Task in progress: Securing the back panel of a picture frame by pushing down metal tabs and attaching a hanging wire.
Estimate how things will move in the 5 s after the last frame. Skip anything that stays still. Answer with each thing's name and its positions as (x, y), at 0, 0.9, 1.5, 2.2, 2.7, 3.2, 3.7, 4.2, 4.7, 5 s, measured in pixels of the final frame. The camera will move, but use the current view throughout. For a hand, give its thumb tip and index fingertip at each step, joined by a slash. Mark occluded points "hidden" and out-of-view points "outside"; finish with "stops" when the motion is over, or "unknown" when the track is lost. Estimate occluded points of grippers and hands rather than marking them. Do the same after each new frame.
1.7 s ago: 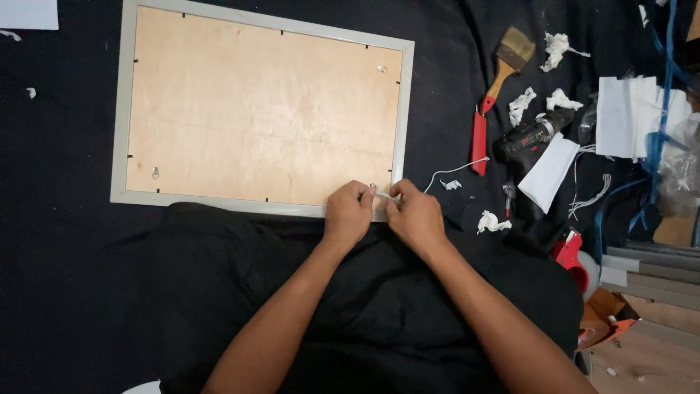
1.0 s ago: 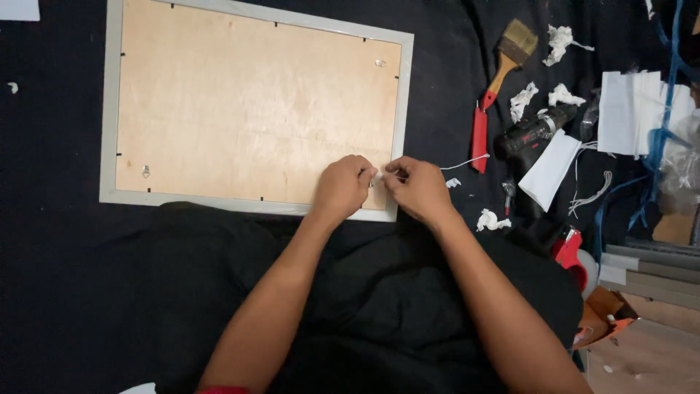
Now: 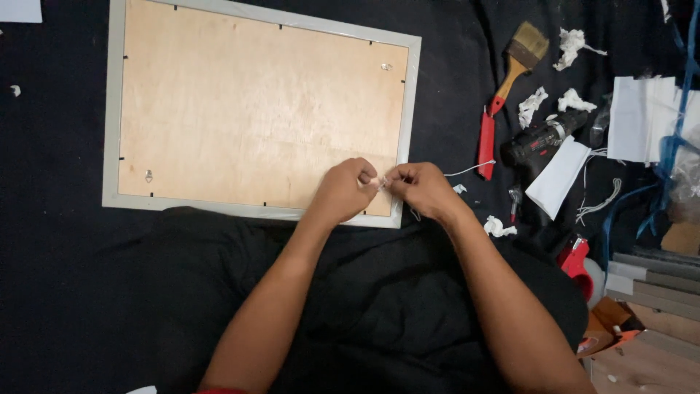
white hanging string: (387, 183) (389, 184) (386, 191) (387, 205) (385, 199) (396, 219) (393, 224) (387, 216) (391, 234) (390, 239)
left hand: (376, 188)/(374, 177) (376, 186)/(377, 186) (381, 200)/(376, 193) (381, 204)/(380, 202) (372, 202)/(374, 199) (376, 207)/(377, 204) (379, 211)/(374, 207) (390, 218)/(382, 221) (383, 226)/(380, 236) (385, 229)/(380, 237)
right hand: (391, 185)/(387, 186) (389, 183)/(386, 185) (390, 189)/(384, 190) (391, 206)/(393, 208) (381, 204)/(382, 195) (376, 199)/(378, 203) (381, 198)/(381, 198) (378, 204)/(382, 204) (370, 204)/(377, 201) (374, 205)/(374, 205)

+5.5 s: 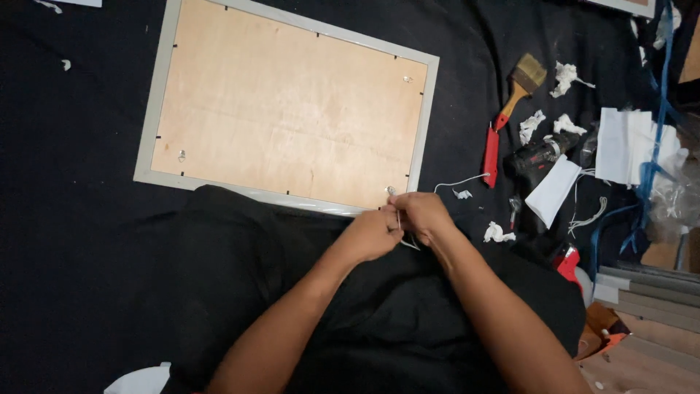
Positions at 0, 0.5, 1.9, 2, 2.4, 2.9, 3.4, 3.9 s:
white hanging string: (402, 234) (410, 227) (393, 201) (392, 200) (406, 232) (393, 198) (408, 232) (394, 197)
left hand: (401, 232)/(397, 233) (391, 195)/(394, 185) (384, 193)/(382, 197) (383, 193)/(381, 197) (383, 195)/(381, 198) (381, 193)/(381, 195) (390, 190)/(391, 191) (384, 197)/(386, 200)
right hand: (388, 209)/(385, 211) (396, 194)/(400, 194) (396, 191)/(396, 193) (397, 190)/(395, 195) (394, 196)/(395, 189) (396, 193)/(393, 196) (397, 192)/(397, 191) (400, 189)/(400, 195)

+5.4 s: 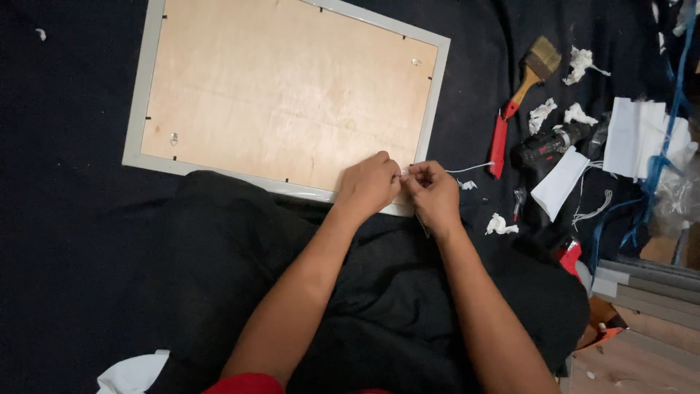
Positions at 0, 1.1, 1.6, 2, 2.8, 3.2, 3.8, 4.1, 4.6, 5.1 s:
white hanging string: (421, 223) (405, 189) (399, 198) (399, 203) (397, 217) stops
left hand: (397, 177)/(393, 179) (390, 185)/(391, 182) (394, 198)/(384, 189) (402, 181)/(391, 185) (382, 190)/(387, 191) (382, 191)/(385, 186) (387, 187)/(385, 185) (387, 190)/(382, 189) stops
right hand: (404, 177)/(409, 171) (406, 196)/(404, 184) (401, 183)/(397, 184) (398, 182)/(394, 184) (397, 188)/(392, 188) (400, 184)/(397, 184) (399, 190)/(393, 187) (398, 190)/(392, 188) (403, 184)/(400, 185) (395, 172)/(393, 171)

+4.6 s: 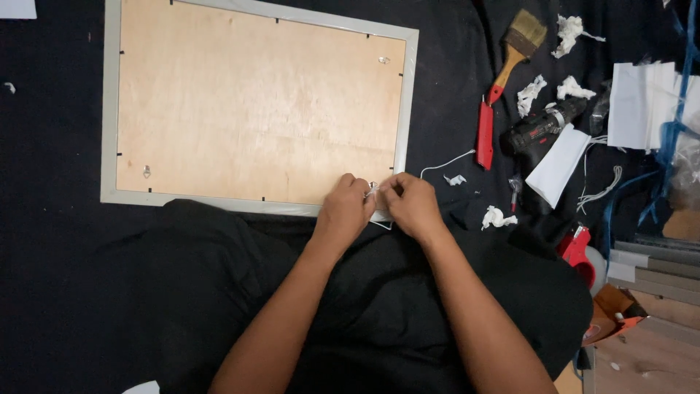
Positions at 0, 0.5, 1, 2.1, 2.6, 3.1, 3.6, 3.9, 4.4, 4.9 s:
left hand: (372, 197)/(365, 195) (368, 199)/(364, 195) (368, 191)/(364, 188) (366, 197)/(370, 190) (367, 196)/(366, 191) (367, 192)/(364, 191) (369, 198)/(366, 196) (370, 196)/(368, 197) (373, 200)/(372, 203) (372, 178)/(371, 180)
right hand: (385, 189)/(383, 189) (373, 178)/(372, 177) (375, 197)/(373, 188) (374, 197)/(379, 196) (376, 191)/(379, 189) (394, 183)/(393, 188) (374, 183)/(380, 178) (377, 191)/(383, 189) (370, 190)/(375, 189) (387, 184)/(387, 181)

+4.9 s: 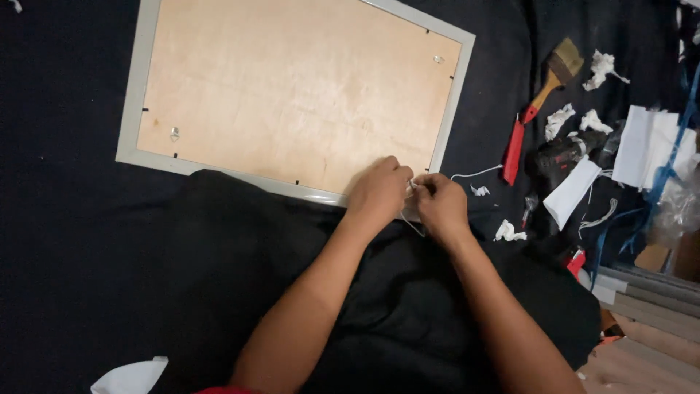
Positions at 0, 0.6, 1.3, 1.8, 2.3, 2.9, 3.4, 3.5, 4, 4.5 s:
white hanging string: (413, 227) (415, 225) (424, 234) (425, 236) (425, 233) (434, 230) (434, 229) (432, 231) (429, 234) (435, 227)
left hand: (411, 178)/(405, 180) (416, 184)/(406, 186) (407, 193)/(403, 190) (406, 193)/(403, 192) (407, 191)/(402, 187) (408, 195)/(405, 193) (410, 192)/(407, 190) (410, 194)/(405, 191) stops

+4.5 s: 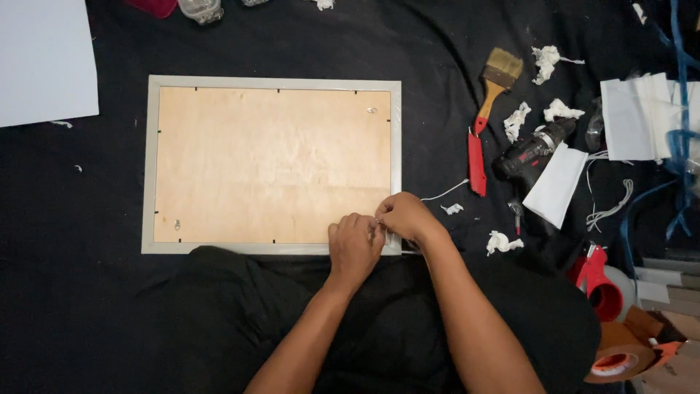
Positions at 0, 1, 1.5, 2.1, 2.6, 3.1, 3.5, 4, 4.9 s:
white hanging string: (409, 252) (396, 231) (406, 236) (399, 246) (399, 262) (401, 263) (398, 254) (383, 239) (386, 250)
left hand: (377, 228)/(373, 228) (376, 224)/(372, 226) (374, 226)/(372, 226) (374, 232)/(371, 234) (375, 242)/(376, 243) (383, 244)/(377, 242) (379, 242)/(375, 238) (383, 242)/(378, 243) (381, 251)/(379, 252)
right hand: (380, 221)/(378, 222) (383, 222)/(380, 222) (384, 221)/(380, 217) (384, 228)/(385, 221) (379, 237)/(377, 236) (379, 236)/(376, 234) stops

